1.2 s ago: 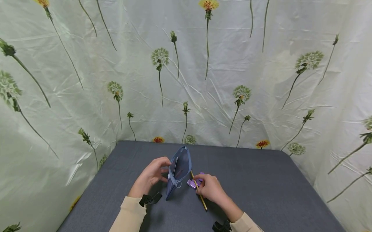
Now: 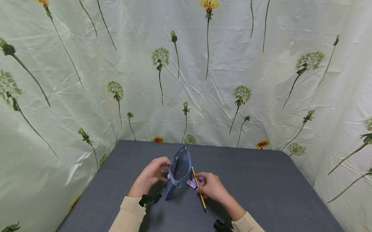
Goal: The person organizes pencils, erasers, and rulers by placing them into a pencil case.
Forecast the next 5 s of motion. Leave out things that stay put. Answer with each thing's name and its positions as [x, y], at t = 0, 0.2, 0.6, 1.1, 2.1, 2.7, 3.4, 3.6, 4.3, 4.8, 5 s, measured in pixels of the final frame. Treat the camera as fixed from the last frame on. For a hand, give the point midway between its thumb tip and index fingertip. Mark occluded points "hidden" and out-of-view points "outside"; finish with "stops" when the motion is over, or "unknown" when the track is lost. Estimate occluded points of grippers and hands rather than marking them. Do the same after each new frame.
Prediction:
yellow pencil: [199, 188] [199, 188] [199, 185] [201, 182] [199, 176] [197, 172] [191, 167] [190, 166] [187, 166] stops
right hand: [195, 185] [195, 184] [196, 182] [198, 179] [196, 173] [193, 169] [188, 164] [187, 163] [183, 163] stops

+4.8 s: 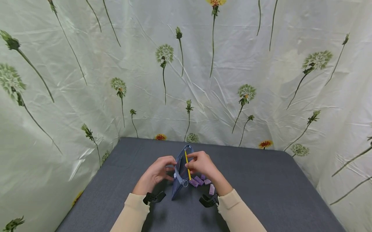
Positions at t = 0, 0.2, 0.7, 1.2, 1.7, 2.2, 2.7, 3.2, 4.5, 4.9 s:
yellow pencil: [188, 165] [187, 165] [186, 166] [185, 166] [180, 167] stops
right hand: [184, 162] [184, 162] [182, 163] [181, 163] [182, 162] [186, 159] [189, 159] [195, 161] [207, 177] [208, 181]

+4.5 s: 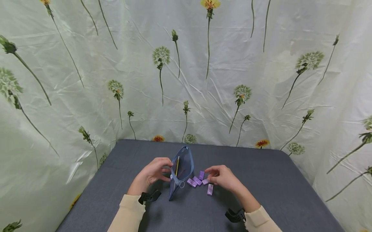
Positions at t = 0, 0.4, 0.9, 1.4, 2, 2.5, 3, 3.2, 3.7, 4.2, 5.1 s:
purple eraser: [210, 189] [210, 189] [210, 190] [210, 190] [211, 192] [210, 192] [210, 192] [210, 192] [209, 191] [208, 188] [206, 179]
right hand: [205, 177] [206, 181] [206, 185] [207, 188] [209, 191] [210, 193] [210, 193] [211, 194] [211, 194] [210, 190] [208, 183]

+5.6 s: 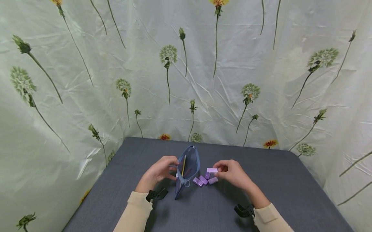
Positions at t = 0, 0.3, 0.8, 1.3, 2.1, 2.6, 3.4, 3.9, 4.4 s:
purple eraser: [212, 170] [211, 166] [206, 158] [201, 156] [194, 157] [191, 158] [189, 160] [189, 167] [189, 167]
right hand: [213, 173] [212, 169] [206, 162] [202, 159] [195, 159] [192, 161] [190, 162] [190, 162] [194, 158]

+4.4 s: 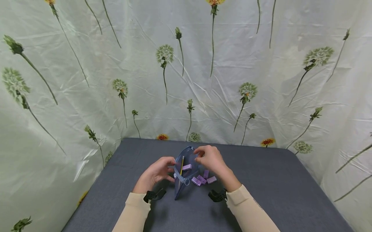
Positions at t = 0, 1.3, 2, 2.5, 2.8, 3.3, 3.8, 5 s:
right hand: [192, 158] [207, 164] [211, 172] [212, 179] [212, 181] [212, 181] [212, 181] [213, 176]

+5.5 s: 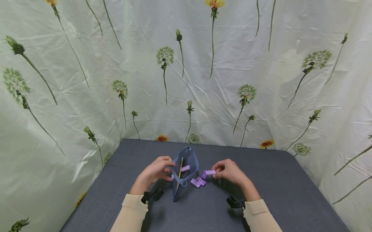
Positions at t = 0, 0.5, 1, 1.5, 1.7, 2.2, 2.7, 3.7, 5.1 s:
purple eraser: [210, 172] [209, 167] [205, 163] [199, 162] [197, 162] [192, 163] [189, 166] [186, 169] [186, 170]
right hand: [212, 175] [210, 170] [207, 166] [201, 164] [199, 165] [194, 165] [190, 167] [187, 169] [205, 163]

